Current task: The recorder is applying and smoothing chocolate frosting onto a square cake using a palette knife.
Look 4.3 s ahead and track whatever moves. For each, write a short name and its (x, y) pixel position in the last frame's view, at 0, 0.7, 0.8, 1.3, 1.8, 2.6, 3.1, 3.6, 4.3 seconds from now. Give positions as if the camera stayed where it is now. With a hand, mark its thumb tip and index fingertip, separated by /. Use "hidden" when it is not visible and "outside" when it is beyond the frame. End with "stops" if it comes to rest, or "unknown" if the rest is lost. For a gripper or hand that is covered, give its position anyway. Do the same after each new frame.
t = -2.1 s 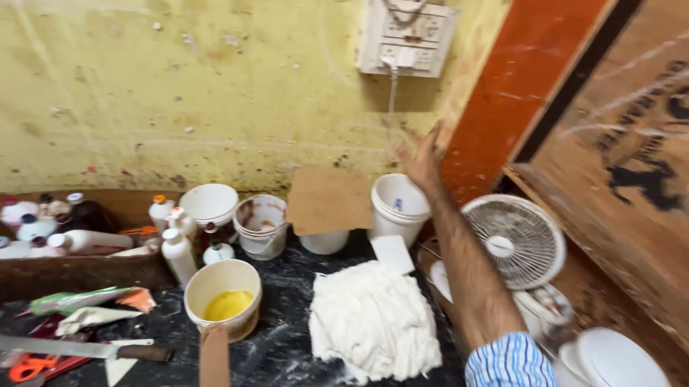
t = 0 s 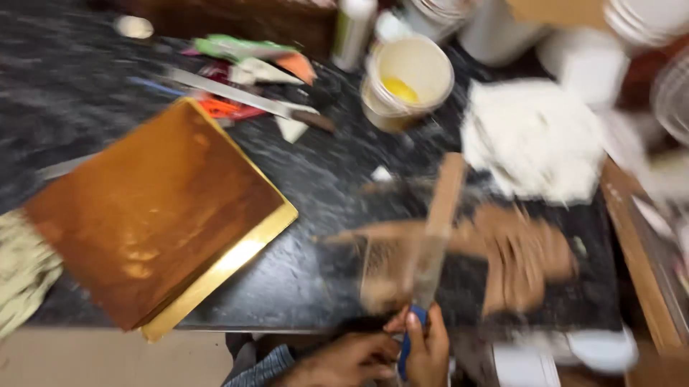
square cake on gold board: (156, 215) (104, 231) (109, 217) (153, 221) (164, 219) (112, 213) (190, 204) (186, 206) (153, 217)
palette knife with blue handle: (430, 269) (400, 316) (384, 338) (294, 257) (236, 272) (372, 304) (288, 262) (284, 277) (260, 288)
left hand: (378, 381)/(385, 359) outside/(51, 266) outside/(51, 256) (38, 314)/(86, 265) (46, 312)/(89, 265) outside/(50, 251) (70, 294)/(115, 251) (107, 314)/(130, 269) (51, 340)/(95, 287)
right hand: (411, 317)/(408, 306) (413, 353)/(413, 332) (387, 362)/(389, 346) (313, 309)/(312, 282) (265, 307)/(254, 277) (381, 322)/(374, 312) (298, 295)/(287, 265) (299, 308)/(278, 278) (254, 324)/(252, 288)

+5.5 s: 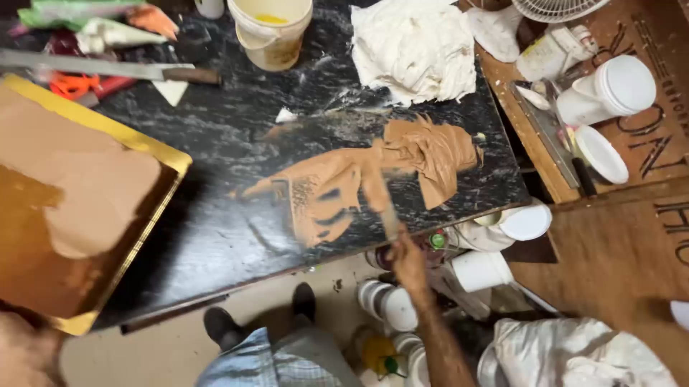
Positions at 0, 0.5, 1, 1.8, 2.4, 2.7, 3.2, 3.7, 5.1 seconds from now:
square cake on gold board: hidden (76, 199) (60, 199) (83, 206) (73, 210) (78, 210) (62, 201) (51, 199) (70, 198)
palette knife with blue handle: (389, 220) (344, 238) (353, 238) (386, 242) (310, 230) (375, 215) (356, 248) (372, 235) (388, 246)
right hand: (393, 250)/(394, 237) (361, 241)/(355, 233) (370, 258)/(368, 248) (387, 262)/(383, 248) (327, 252)/(325, 232) (369, 241)/(371, 226) (368, 256)/(365, 264) (376, 249)/(382, 233) (393, 275)/(390, 268)

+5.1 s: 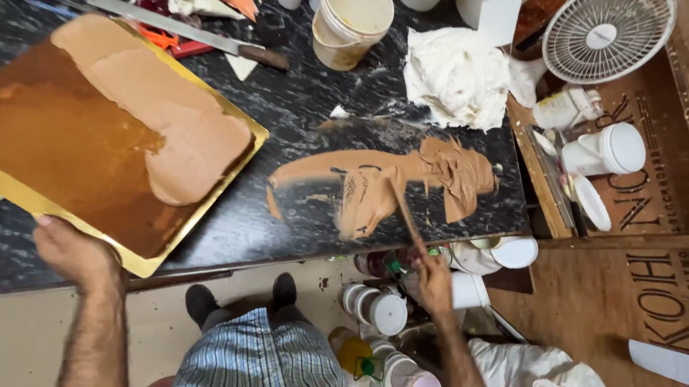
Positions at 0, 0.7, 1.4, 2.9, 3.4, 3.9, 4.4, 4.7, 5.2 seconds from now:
square cake on gold board: (116, 140) (186, 134) (159, 126) (129, 129) (171, 145) (162, 144) (122, 150) (110, 154) (122, 148)
palette knife with blue handle: (415, 236) (319, 211) (299, 182) (377, 239) (306, 181) (306, 170) (400, 168) (379, 239) (383, 202)
left hand: (44, 221)/(66, 214) (129, 191)/(146, 188) (146, 206)/(157, 199) (124, 252)/(98, 200) (146, 256)/(127, 197) (151, 258)/(127, 196) (115, 271)/(91, 218) (109, 296)/(89, 248) (118, 291)/(105, 249)
right hand: (416, 265)/(413, 258) (337, 238)/(332, 210) (315, 218)/(292, 192) (385, 252)/(381, 239) (312, 214)/(304, 183) (323, 218)/(300, 184) (396, 215)/(402, 188) (382, 262)/(393, 245) (387, 226)/(398, 207)

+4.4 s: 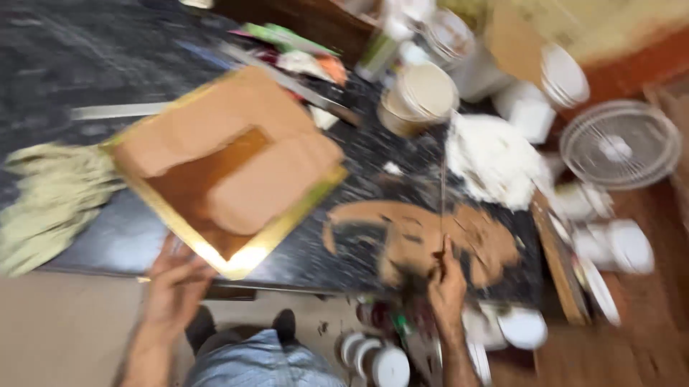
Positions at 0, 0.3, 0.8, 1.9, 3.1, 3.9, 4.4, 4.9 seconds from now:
square cake on gold board: (224, 167) (258, 169) (258, 169) (352, 179) (172, 191) (176, 184) (247, 147) (310, 114)
palette knife with blue handle: (444, 220) (403, 286) (414, 250) (437, 293) (295, 179) (354, 176) (460, 235) (420, 258)
left hand: (194, 269)/(182, 219) (172, 295)/(163, 247) (173, 292)/(168, 251) (149, 245)/(153, 223) (160, 217)/(162, 189) (153, 231)/(167, 202) unknown
right hand: (435, 263)/(444, 238) (405, 310)/(417, 295) (416, 274)/(427, 257) (435, 317)/(433, 305) (310, 208)/(307, 192) (361, 221)/(349, 186) (448, 237)/(454, 227) (414, 285)/(414, 276)

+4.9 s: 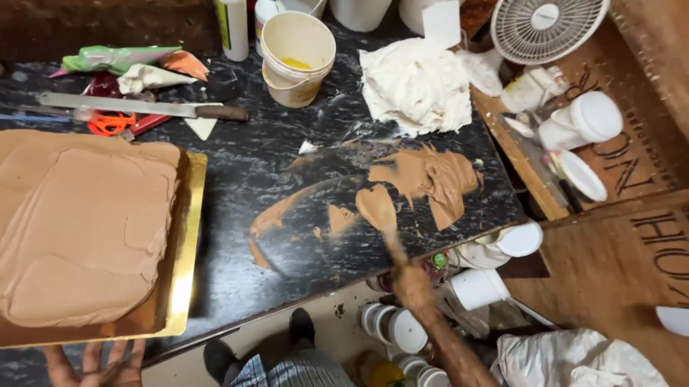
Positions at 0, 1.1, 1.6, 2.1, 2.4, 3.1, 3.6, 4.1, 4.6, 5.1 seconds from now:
square cake on gold board: (88, 236) (44, 263) (44, 263) (44, 263) outside outside (6, 286) outside outside outside
palette knife with blue handle: (394, 247) (361, 248) (404, 233) (393, 245) (377, 252) (353, 279) (388, 265) (309, 267) (308, 252) (290, 262)
right hand: (396, 276)/(393, 267) (389, 249)/(393, 238) (385, 262)/(385, 255) (411, 273)/(409, 259) (381, 282)/(385, 262) (352, 301)/(360, 298) (410, 305)/(404, 286) (325, 302)/(322, 272) (319, 280)/(311, 250) (304, 294)/(289, 261)

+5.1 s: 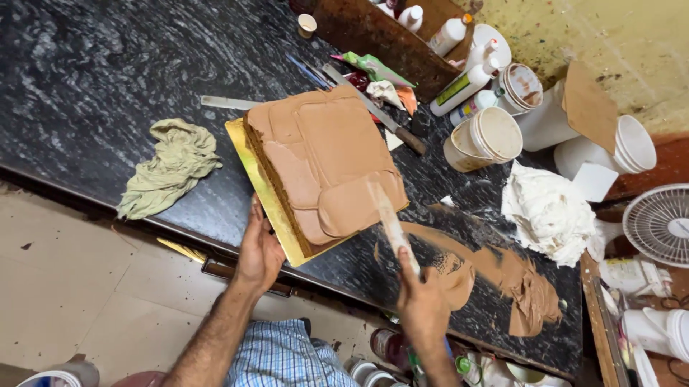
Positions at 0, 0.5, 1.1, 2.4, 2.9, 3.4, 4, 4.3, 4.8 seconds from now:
square cake on gold board: (318, 172) (308, 154) (321, 173) (333, 165) (318, 160) (310, 161) (315, 167) (311, 172) (334, 155)
palette knife with blue handle: (402, 247) (391, 232) (395, 218) (359, 256) (351, 245) (433, 236) (392, 209) (309, 237) (408, 226)
left hand: (252, 206)/(266, 186) (270, 234)/(267, 207) (207, 199)/(248, 186) (206, 217)/(259, 208) (229, 218)/(274, 204) (256, 233)/(294, 210) (183, 217)/(255, 203) (209, 222)/(267, 207) (182, 223)/(254, 213)
right hand: (402, 279)/(400, 247) (400, 267)/(393, 237) (399, 255)/(401, 230) (368, 297)/(369, 269) (360, 284)/(359, 252) (422, 277)/(435, 249) (395, 241)/(397, 216) (324, 270)/(319, 241) (413, 268)/(416, 261)

